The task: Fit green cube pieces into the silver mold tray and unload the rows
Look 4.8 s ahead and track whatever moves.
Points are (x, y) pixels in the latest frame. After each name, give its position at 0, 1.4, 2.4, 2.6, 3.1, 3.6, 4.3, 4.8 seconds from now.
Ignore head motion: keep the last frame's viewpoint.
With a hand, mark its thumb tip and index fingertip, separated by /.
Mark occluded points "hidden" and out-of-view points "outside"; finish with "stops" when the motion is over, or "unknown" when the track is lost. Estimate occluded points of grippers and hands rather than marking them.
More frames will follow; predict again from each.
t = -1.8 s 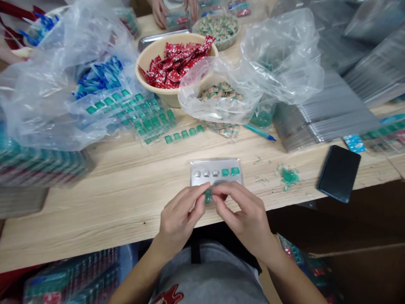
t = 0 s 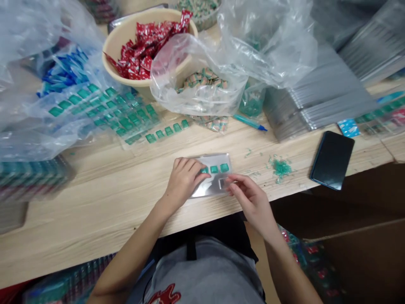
green cube piece: hidden hidden (207, 197) (210, 196) (218, 194) (210, 209) (209, 213) (213, 199)
left hand: (210, 174)/(206, 169) (157, 195)/(163, 190) (186, 203)/(188, 193) (185, 202)/(191, 193) (183, 197)/(187, 197) (181, 202)/(186, 203) (182, 206)/(182, 198) (186, 198)/(189, 198)
right hand: (233, 183)/(229, 177) (246, 25)/(232, 61) (190, 207)/(179, 188) (196, 200)/(183, 191) (197, 192)/(200, 196) (192, 201)/(185, 194) (197, 205)/(188, 205) (193, 201)/(195, 197)

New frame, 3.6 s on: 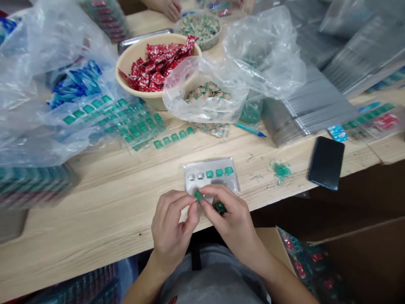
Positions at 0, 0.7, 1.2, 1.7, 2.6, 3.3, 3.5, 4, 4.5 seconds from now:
green cube piece: (199, 196) (196, 202) (199, 202) (200, 175) stops
green cube piece: (220, 207) (218, 211) (220, 200) (213, 200) (198, 202) (189, 178) (192, 173) (188, 178) (190, 178)
left hand: (192, 201)/(197, 201) (192, 206)/(192, 197) (194, 198)/(198, 198) (175, 197)/(180, 192) (197, 206)/(196, 205) (183, 177)/(184, 181) (185, 170)/(184, 172) (188, 193)/(191, 193) (186, 183)/(193, 178)
right hand: (202, 199)/(196, 193) (206, 204)/(198, 204) (201, 201)/(203, 198) (204, 177)/(204, 180) (207, 208)/(192, 191) (186, 178)/(192, 177) (187, 168)/(192, 168) (186, 176)/(187, 179) (203, 175)/(195, 172)

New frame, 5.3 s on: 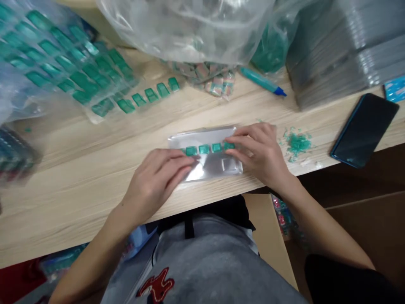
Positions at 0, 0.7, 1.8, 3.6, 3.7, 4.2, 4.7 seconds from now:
green cube piece: (204, 149) (204, 149) (195, 161) hidden hidden hidden hidden
green cube piece: (190, 151) (190, 151) (184, 157) hidden hidden hidden hidden
green cube piece: (180, 153) (178, 152) (167, 159) hidden hidden hidden hidden
handful of green cube pieces: hidden hidden hidden hidden hidden (223, 150) (211, 171)
left hand: (189, 168)/(196, 160) (212, 171)/(209, 178) (204, 203)/(217, 188) (80, 162)/(85, 154) (86, 158)/(95, 149) (206, 162)/(210, 130) (195, 170)/(197, 166)
right hand: (225, 149)/(223, 141) (254, 165)/(248, 153) (230, 175)/(224, 145) outside unknown

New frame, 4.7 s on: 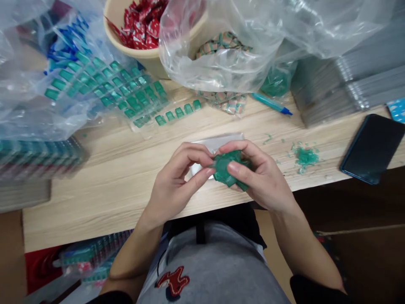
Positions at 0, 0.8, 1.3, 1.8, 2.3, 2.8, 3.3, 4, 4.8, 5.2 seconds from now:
handful of green cube pieces: (229, 169) (255, 192) (277, 170) (234, 183) (248, 175) (238, 170) (225, 177) (254, 177) (244, 175) (240, 185)
green cube piece: hidden hidden hidden hidden (186, 155) (197, 157) stops
green cube piece: hidden hidden hidden hidden hidden hidden hidden (202, 155) (211, 159) (209, 157)
left hand: (216, 169)/(219, 165) outside (263, 171)/(284, 155) (224, 182)/(222, 183) (183, 159)/(188, 153) (196, 160)/(203, 155) (213, 183)/(215, 171) (199, 156)/(204, 152) (211, 163)/(219, 155) (230, 190)/(233, 181)
right hand: (224, 164)/(220, 151) (259, 174)/(243, 172) (292, 156)/(271, 150) (235, 170)/(229, 165) (248, 163)/(245, 163) (240, 164)/(239, 157) (222, 183)/(227, 166) (252, 167)/(255, 164) (242, 168)/(240, 161) (229, 187)/(230, 160)

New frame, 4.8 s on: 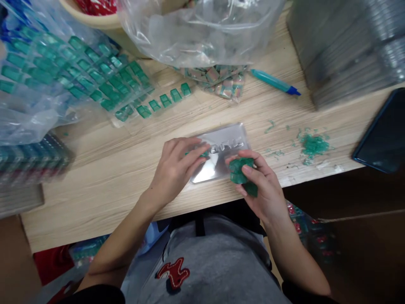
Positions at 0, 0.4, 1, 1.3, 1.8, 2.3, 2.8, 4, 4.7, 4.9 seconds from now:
handful of green cube pieces: (242, 172) (236, 188) (257, 175) (253, 173) (260, 189) (259, 189) (271, 174) (263, 182) (282, 196) (283, 198)
green cube piece: hidden (218, 186) (214, 151) stops
green cube piece: hidden hidden hidden hidden (224, 179) (222, 169) (230, 149) (227, 146) stops
left hand: (205, 159)/(213, 149) (225, 194)/(229, 183) (219, 156)/(223, 145) (220, 155)/(226, 147) (219, 180)/(227, 166) (222, 173)/(231, 165) (227, 152)/(237, 145) (239, 177)/(245, 180) (261, 201)/(288, 190) (258, 201)/(275, 191)
right hand: (239, 164)/(238, 155) (224, 190)/(224, 160) (253, 165)/(251, 151) (250, 169)/(248, 151) (248, 182)/(246, 175) (245, 179)/(241, 183) (258, 174)/(260, 151) (257, 183)/(252, 174) (267, 193)/(265, 181) (275, 188)/(267, 190)

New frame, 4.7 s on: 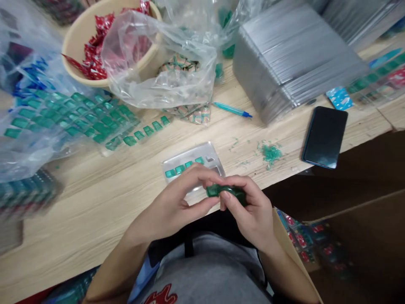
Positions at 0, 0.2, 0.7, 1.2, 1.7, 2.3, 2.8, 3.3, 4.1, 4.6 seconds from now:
handful of green cube pieces: (228, 193) (227, 193) (273, 183) (222, 198) (235, 177) (251, 177) (236, 202) (203, 202) (178, 204) (183, 203)
green cube piece: (170, 173) (170, 173) (170, 173) (170, 173) (170, 173) (170, 173) (170, 173) (164, 172) (148, 201) (68, 183)
green cube piece: (180, 170) (180, 170) (180, 170) (180, 170) (180, 170) (180, 170) (180, 170) (175, 168) (160, 191) (82, 175)
green cube piece: (189, 165) (189, 165) (189, 165) (189, 165) (189, 165) (189, 165) (189, 165) (185, 163) (171, 180) (93, 167)
green cube piece: (199, 160) (199, 160) (199, 160) (199, 160) (199, 160) (199, 160) (199, 160) (196, 157) (185, 168) (113, 156)
green cube piece: (213, 191) (209, 196) (183, 197) (199, 196) (207, 171) (210, 157) (207, 157) (206, 153) (196, 158) (126, 147)
clear blister strip for green cubes: (189, 165) (189, 165) (189, 165) (189, 165) (189, 165) (189, 165) (189, 165) (182, 165) (162, 184) (74, 169)
left hand: (215, 199)/(226, 186) (213, 200)/(217, 187) (185, 200)/(183, 192) (196, 202)/(195, 194) (211, 176)/(211, 168) (201, 168)/(206, 159) (187, 187)/(186, 194) (183, 191)/(179, 200) (143, 197)/(144, 207) (26, 204)/(36, 209)
right hand: (219, 192)/(217, 183) (221, 186)/(219, 189) (266, 168)/(271, 173) (201, 197)/(205, 197) (225, 172)/(222, 174) (239, 169)/(236, 168) (222, 196)/(222, 199) (187, 199)/(186, 205) (157, 203)/(165, 208) (164, 198)/(168, 210)

